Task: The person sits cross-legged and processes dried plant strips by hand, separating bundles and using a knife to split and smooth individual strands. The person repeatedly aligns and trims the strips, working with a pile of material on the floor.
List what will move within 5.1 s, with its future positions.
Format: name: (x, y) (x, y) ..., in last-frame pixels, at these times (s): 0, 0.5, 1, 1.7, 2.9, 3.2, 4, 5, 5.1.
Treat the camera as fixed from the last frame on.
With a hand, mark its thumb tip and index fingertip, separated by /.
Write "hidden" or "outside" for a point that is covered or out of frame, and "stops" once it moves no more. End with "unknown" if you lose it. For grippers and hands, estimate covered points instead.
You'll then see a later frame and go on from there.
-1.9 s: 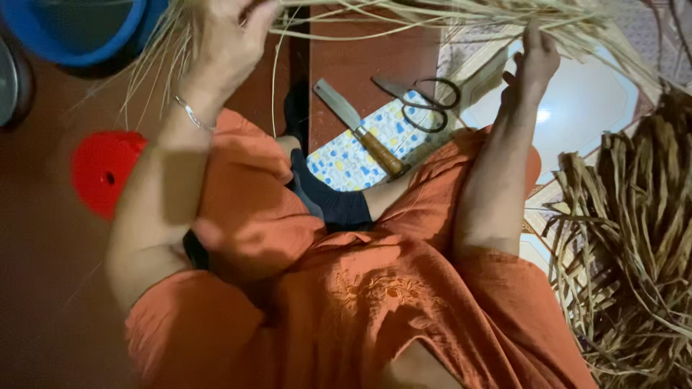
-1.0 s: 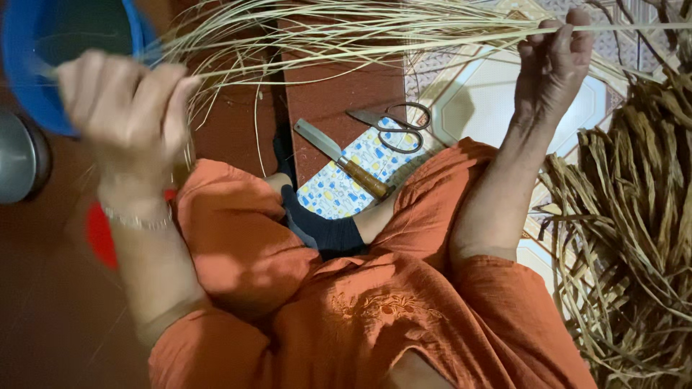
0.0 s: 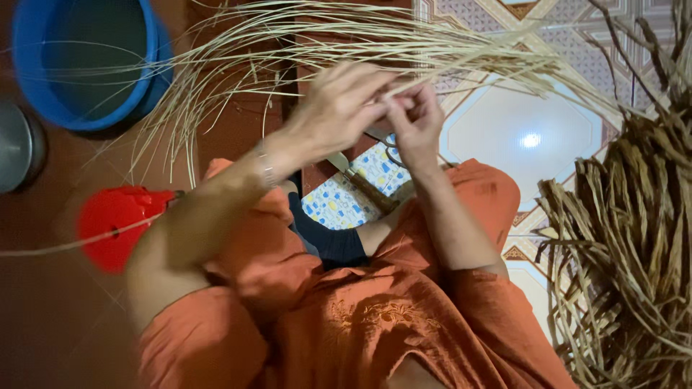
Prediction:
knife with wooden handle: (353, 176) (353, 176) (353, 176) (358, 150) (438, 158) (440, 172) (444, 182) (457, 156) (442, 160)
long pale plant strip: (373, 99) (354, 119) (398, 103) (153, 200) (256, 132) (244, 140) (241, 148) (397, 151) (400, 154)
left hand: (384, 108)/(387, 80) (415, 88)/(414, 83) (392, 107)/(389, 105) (367, 59)/(366, 67) (391, 147)/(390, 139) (393, 164)/(394, 153) (395, 172)/(394, 158) (381, 152)/(382, 155) (384, 154)/(382, 156)
right hand: (390, 101)/(397, 93) (368, 128)/(371, 117) (431, 94)/(428, 93) (368, 141)/(376, 132) (455, 157)/(406, 134) (459, 174)/(412, 145) (459, 184)/(416, 158) (473, 167)/(410, 143) (462, 167)/(405, 142)

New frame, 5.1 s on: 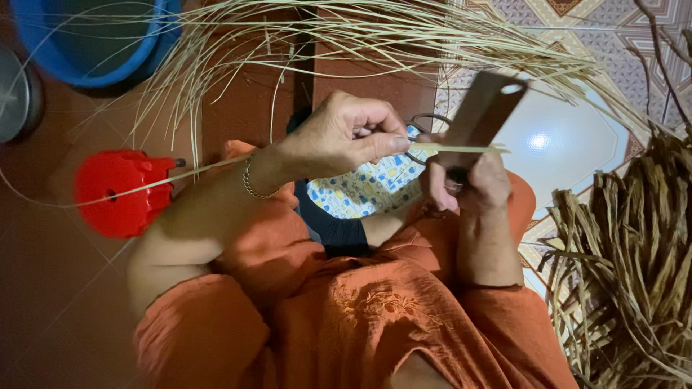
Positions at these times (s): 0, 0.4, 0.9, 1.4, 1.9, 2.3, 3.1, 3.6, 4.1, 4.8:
knife with wooden handle: (463, 155) (453, 151) (440, 151) (426, 153) (374, 274) (351, 315) (510, 110) (508, 70) (524, 72) (434, 78)
long pale plant strip: (419, 146) (416, 139) (412, 140) (414, 145) (394, 284) (381, 294) (393, 140) (385, 92) (377, 69) (377, 64)
left hand: (403, 145)/(400, 147) (396, 141)/(397, 135) (393, 141)/(386, 147) (395, 144)/(389, 147) (352, 239)/(369, 229) (361, 250)/(367, 247) (372, 142)/(366, 142) (360, 93)/(359, 93) (362, 68)/(362, 67) (348, 65)/(351, 60)
right hand: (487, 165)/(425, 133) (476, 154)/(425, 140) (463, 152)/(408, 129) (448, 160)/(407, 142) (430, 267)/(393, 262) (446, 287)/(396, 277) (548, 97)/(500, 78) (541, 51)/(508, 39) (558, 56)/(524, 24) (457, 61)/(415, 56)

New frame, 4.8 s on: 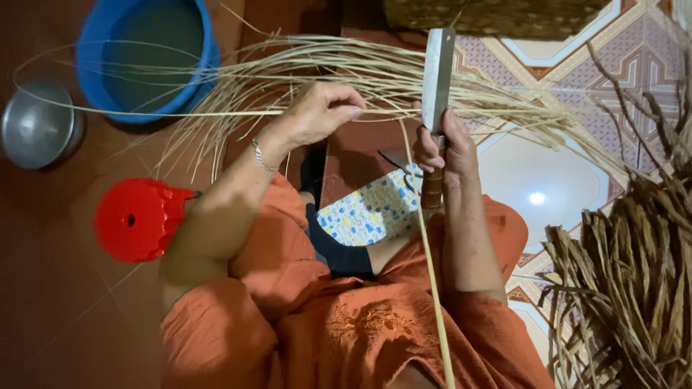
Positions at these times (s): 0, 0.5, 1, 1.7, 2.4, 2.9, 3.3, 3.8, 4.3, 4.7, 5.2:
knife with wooden handle: (434, 124) (424, 115) (440, 113) (428, 136) (447, 143) (430, 158) (479, 146) (415, 159) (469, 146) (414, 156) (461, 144)
long pale plant strip: (384, 111) (366, 111) (350, 107) (409, 111) (413, 121) (412, 142) (420, 126) (414, 149) (417, 124) (409, 145) (415, 128)
left hand: (358, 112)/(361, 108) (347, 114)/(345, 113) (330, 100)/(327, 103) (395, 113)/(400, 113) (388, 129)/(391, 118) (396, 144)/(397, 143) (375, 130)/(376, 123) (398, 148)/(399, 147) (370, 124)/(370, 123) (396, 146)/(394, 144) (368, 127)/(369, 127)
right hand: (453, 110)/(417, 106) (440, 102)/(418, 107) (456, 91)/(438, 102) (447, 126)/(416, 110) (474, 134)/(439, 131) (451, 156)/(410, 144) (509, 150)/(467, 134) (433, 165)/(402, 146) (496, 147)/(451, 115) (435, 159)/(412, 147) (485, 145)/(439, 118)

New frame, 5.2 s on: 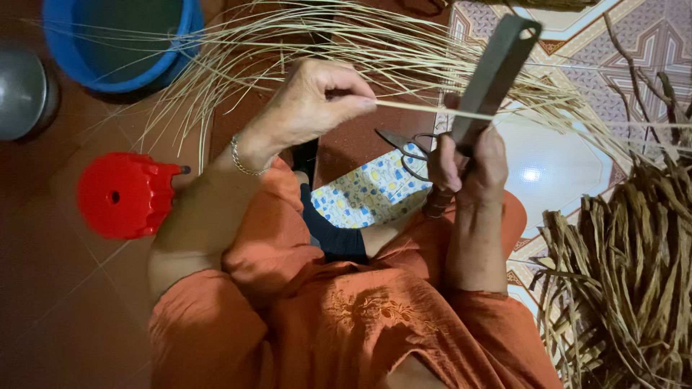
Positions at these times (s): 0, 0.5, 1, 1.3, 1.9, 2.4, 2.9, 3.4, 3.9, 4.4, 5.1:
knife with wooden handle: (469, 128) (454, 131) (445, 134) (443, 133) (480, 129) (437, 135) (456, 129) (429, 136) (436, 134) (449, 129) (422, 135)
long pale plant strip: (422, 108) (416, 115) (418, 120) (419, 121) (428, 115) (422, 123) (421, 113) (420, 122) (420, 119) (425, 113) (418, 120)
left hand: (370, 105)/(371, 105) (378, 114)/(379, 112) (392, 115)/(392, 116) (398, 119)/(400, 119) (389, 115)/(389, 112) (401, 126)/(406, 123) (388, 114)/(394, 114) (400, 123)/(404, 122) (395, 121)/(400, 119) (392, 117)/(395, 115) (398, 119)/(400, 118)
right hand: (495, 130)/(448, 98) (480, 134)/(448, 122) (470, 136)/(423, 116) (473, 130)/(424, 110) (513, 133)/(468, 109) (462, 140)/(425, 120) (482, 133)/(453, 104) (452, 139)/(416, 115) (459, 130)/(432, 122) (476, 128)/(424, 103) (443, 135)/(413, 121)

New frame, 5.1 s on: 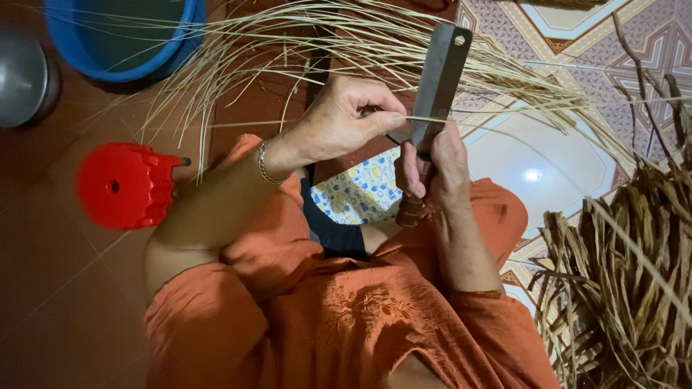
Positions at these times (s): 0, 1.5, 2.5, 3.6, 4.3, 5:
knife with wooden handle: (426, 134) (415, 136) (393, 168) (363, 165) (396, 172) (396, 172)
long pale plant strip: (422, 119) (409, 122) (434, 98) (212, 50) (287, 134) (315, 99)
left hand: (402, 118)/(404, 116) (396, 124)/(397, 126) (426, 106)/(408, 105) (309, 27)/(306, 27) (214, 134)/(214, 126) (41, 141)/(33, 138)
right hand: (447, 135)/(417, 120) (435, 134)/(404, 131) (391, 131)/(371, 126) (366, 162)/(358, 135) (449, 110)/(427, 80) (520, 98)/(504, 84)

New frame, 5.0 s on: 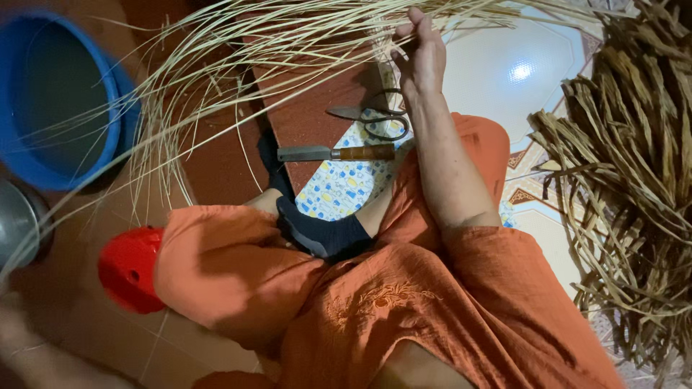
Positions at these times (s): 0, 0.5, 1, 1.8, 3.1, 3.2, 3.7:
long pale plant strip: (238, 124) (298, 90) (283, 101) (375, 62) (390, 62) (387, 62) (369, 65)
bundle of pale plant strips: (287, 38) (287, 38) (287, 38) (287, 38) (307, 41) (306, 41) (297, 52)
left hand: (45, 272)/(38, 273) (121, 115)/(106, 102) (408, 61)/(411, 47) (350, 69)/(352, 72) (405, 18)/(407, 2) (400, 11)/outside (345, 41)/(351, 26)
right hand: (431, 18)/(410, 12) (351, 46)/(341, 46) (304, 97)/(300, 88) (430, 39)/(414, 35) (439, 53)/(425, 49) (440, 49)/(426, 46) (394, 60)/(390, 49)

